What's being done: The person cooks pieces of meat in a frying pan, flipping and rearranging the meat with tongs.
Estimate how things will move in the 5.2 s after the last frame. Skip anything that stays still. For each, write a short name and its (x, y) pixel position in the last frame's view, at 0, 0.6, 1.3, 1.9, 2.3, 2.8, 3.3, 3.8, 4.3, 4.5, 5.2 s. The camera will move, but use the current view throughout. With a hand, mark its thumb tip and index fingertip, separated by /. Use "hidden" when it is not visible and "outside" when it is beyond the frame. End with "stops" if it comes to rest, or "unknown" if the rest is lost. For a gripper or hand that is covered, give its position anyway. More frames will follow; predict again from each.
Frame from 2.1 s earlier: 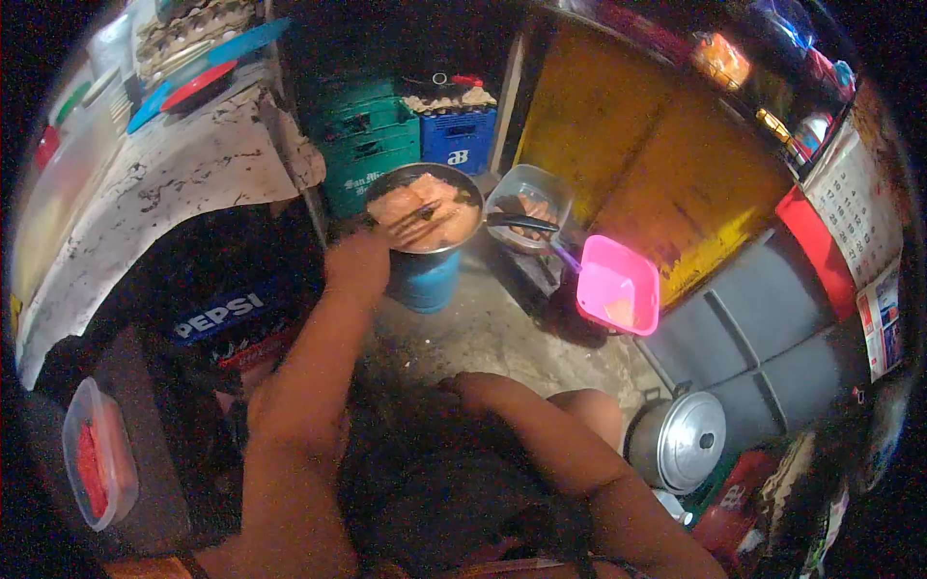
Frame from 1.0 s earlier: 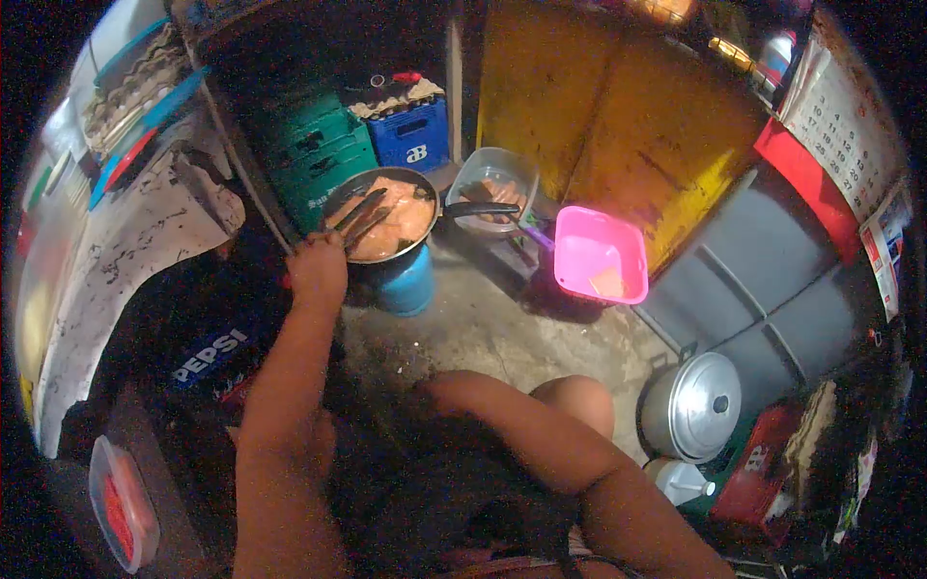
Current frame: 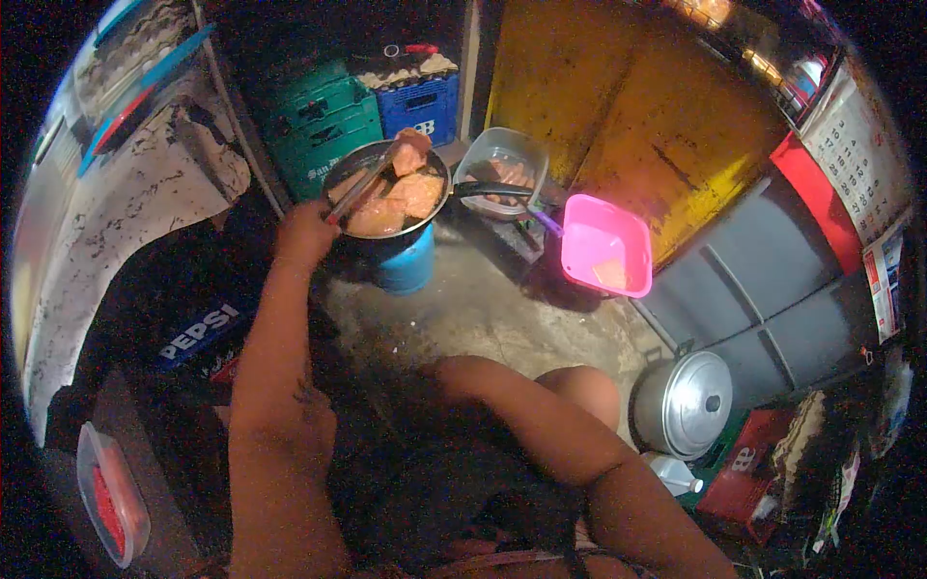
metal tongs with red handle: (359, 188) (354, 194) (366, 197) (358, 230) (361, 234) (372, 221) (375, 213) (366, 207) (382, 218) (385, 219) (338, 227)
pink meat slice: (410, 151) (390, 166) stops
pink meat slice: (417, 194) (417, 194) (417, 194) (417, 194) (417, 194) (417, 194) (410, 182) (406, 173) (420, 182) stops
left hand: (331, 227)/(325, 212) (329, 238)/(321, 236) (323, 231)/(323, 232) (310, 263)/(310, 256) (317, 259)/(319, 254) (333, 247)/(332, 240) (339, 243)/(337, 239) (339, 253)/(331, 241) (348, 251)/(347, 250) (351, 248)/(350, 247) (281, 240)/(282, 238)

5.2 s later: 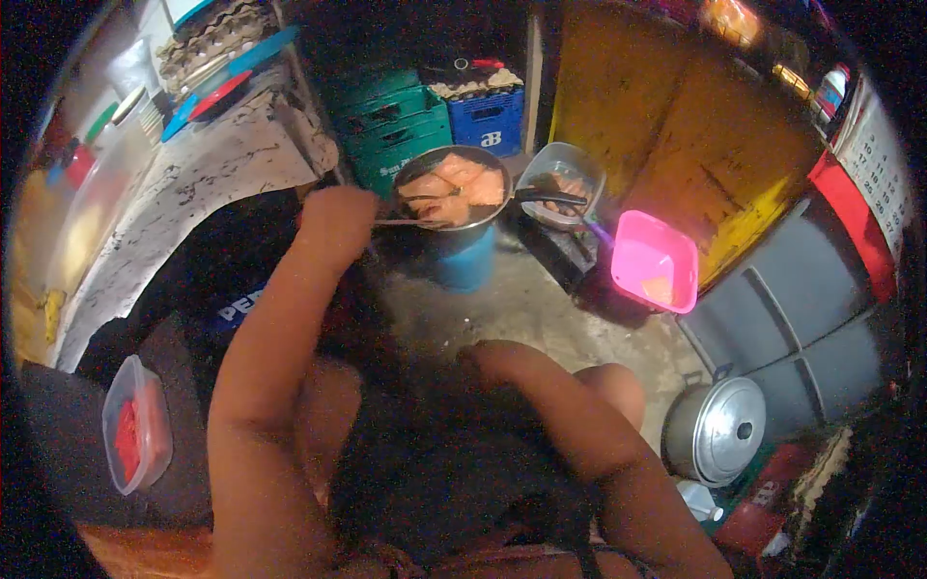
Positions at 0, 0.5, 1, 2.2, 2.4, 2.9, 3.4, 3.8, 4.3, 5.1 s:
metal tongs with red handle: (408, 211) (426, 218) (415, 208) (410, 221) (407, 226) (417, 229) (401, 231) (403, 203) (407, 189) (393, 222)
left hand: (357, 216)/(358, 215) (385, 221)/(382, 222) (374, 233)/(370, 229) (371, 247)/(371, 247) (366, 249)/(366, 247) (377, 250)/(378, 245) (362, 250)/(362, 245) (383, 246)/(374, 239) (401, 238)/(395, 246) (358, 246)/(356, 243)
right hand: (477, 391)/(463, 362) (472, 381)/(461, 350) (471, 382)/(458, 351) (478, 381)/(463, 358) (480, 383)/(463, 357) (473, 384)/(460, 362) (479, 383)/(464, 361) (459, 364)/(456, 332) (235, 562)/(193, 506) (503, 373)/(494, 353)

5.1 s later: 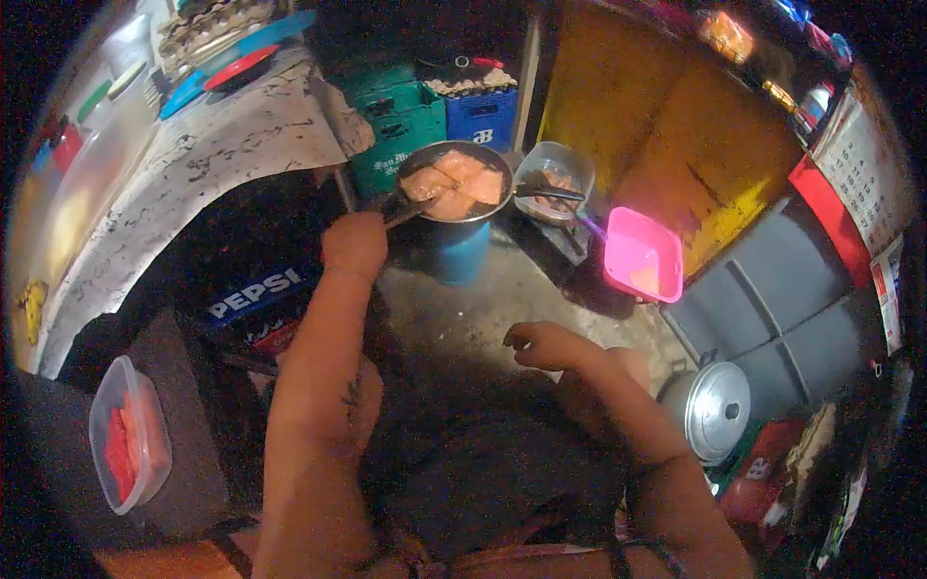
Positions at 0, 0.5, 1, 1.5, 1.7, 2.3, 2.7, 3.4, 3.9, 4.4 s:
metal tongs with red handle: (408, 211) (414, 211) (417, 219) (447, 215) (448, 203) (461, 196) (453, 181) (448, 203) (447, 206) (434, 180)
pink meat slice: (485, 187) (485, 187) (485, 187) (485, 187) (485, 187) (485, 176) (490, 163) (485, 180) stops
left hand: (373, 235)/(369, 232) (376, 232)/(373, 233) (379, 240)/(378, 240) (410, 230)/(408, 232) (411, 225)/(410, 226) (433, 220)/(429, 220) (424, 205)/(416, 208) (430, 236)/(422, 235) (407, 228)/(402, 227) (413, 199)/(411, 205)
right hand: (519, 359)/(507, 340) (517, 379)/(509, 356) (514, 385)/(503, 367) (518, 383)/(502, 367) (520, 383)/(503, 365) (516, 385)/(499, 367) stops

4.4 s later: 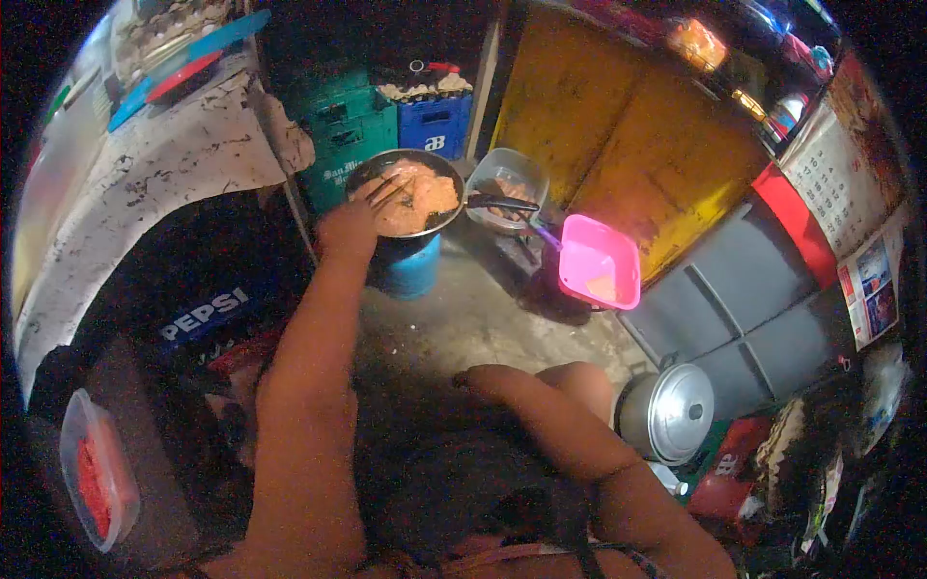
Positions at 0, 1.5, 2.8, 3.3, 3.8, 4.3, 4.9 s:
metal tongs with red handle: (382, 193) (418, 211) (367, 203) (353, 224) (365, 230) (358, 220) (354, 206)
left hand: (360, 214)/(358, 220) (379, 225)/(375, 229) (330, 224)/(327, 228) (315, 242)/(313, 246) (325, 247)/(322, 249) (322, 240)/(321, 242) (321, 230)/(316, 239)

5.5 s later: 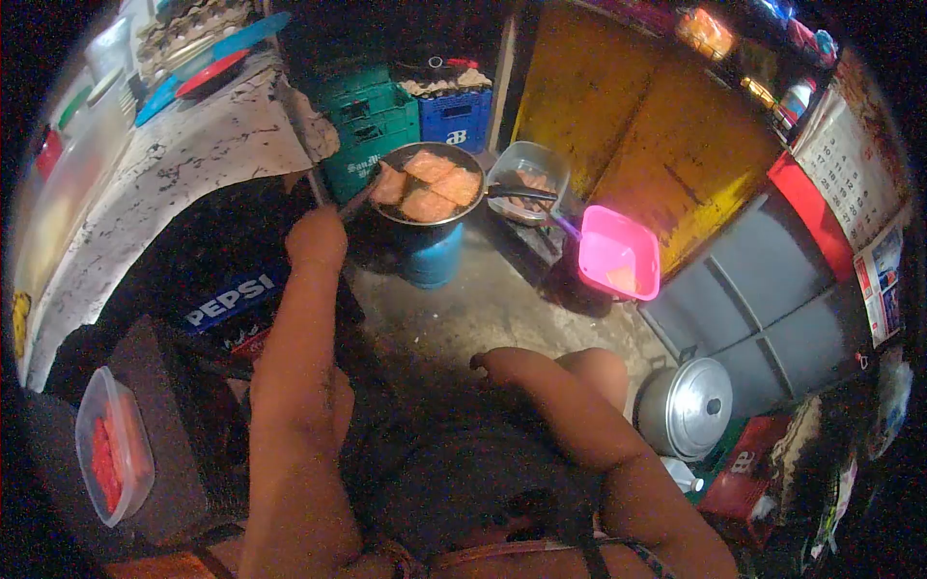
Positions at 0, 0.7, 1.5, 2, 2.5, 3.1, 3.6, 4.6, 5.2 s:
metal tongs with red handle: (358, 200) (362, 194) (400, 189) (411, 175) (413, 177) (392, 186) (394, 189) (385, 218) (389, 203)
left hand: (329, 219)/(330, 223) (337, 221)/(336, 225) (376, 208)/(375, 207) (379, 200)/(378, 201) (379, 202)/(379, 206) (366, 210)/(363, 211) (366, 211)/(362, 212) (346, 229)/(346, 231) (348, 203)/(345, 204)
right hand: (478, 389)/(473, 367) (482, 389)/(474, 366) (492, 390)/(482, 371) (494, 390)/(483, 370) (490, 390)/(478, 371) (499, 390)/(484, 371) (493, 391)/(482, 368) (480, 390)/(476, 366) (479, 384)/(465, 364)

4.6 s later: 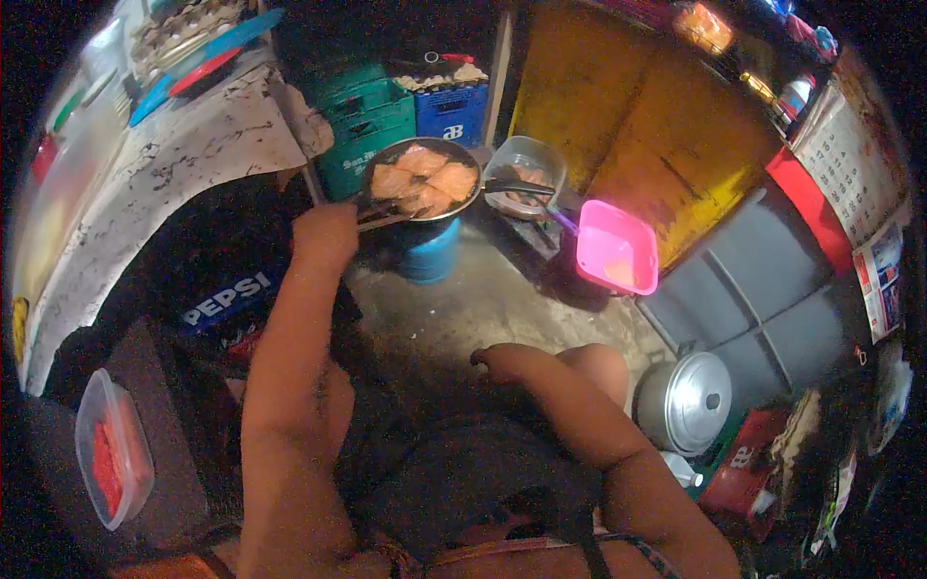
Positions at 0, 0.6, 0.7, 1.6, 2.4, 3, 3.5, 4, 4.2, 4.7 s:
metal tongs with red handle: (381, 214) (384, 199) (387, 199) (401, 215) (377, 219) (387, 216) (402, 201) (414, 195) (432, 197) (425, 177)
pink meat slice: (453, 181) (453, 181) (453, 181) (453, 181) (453, 181) (453, 181) (453, 181) (453, 181) (453, 181) (461, 158)
left hand: (342, 225)/(341, 228) (344, 199)/(340, 200) (349, 196)/(345, 197) (358, 240)/(360, 225) (344, 242)/(339, 242) (352, 234)/(349, 235) (363, 219)/(362, 218) (379, 214)/(378, 212) (396, 215)/(394, 211) (388, 199)/(384, 202)

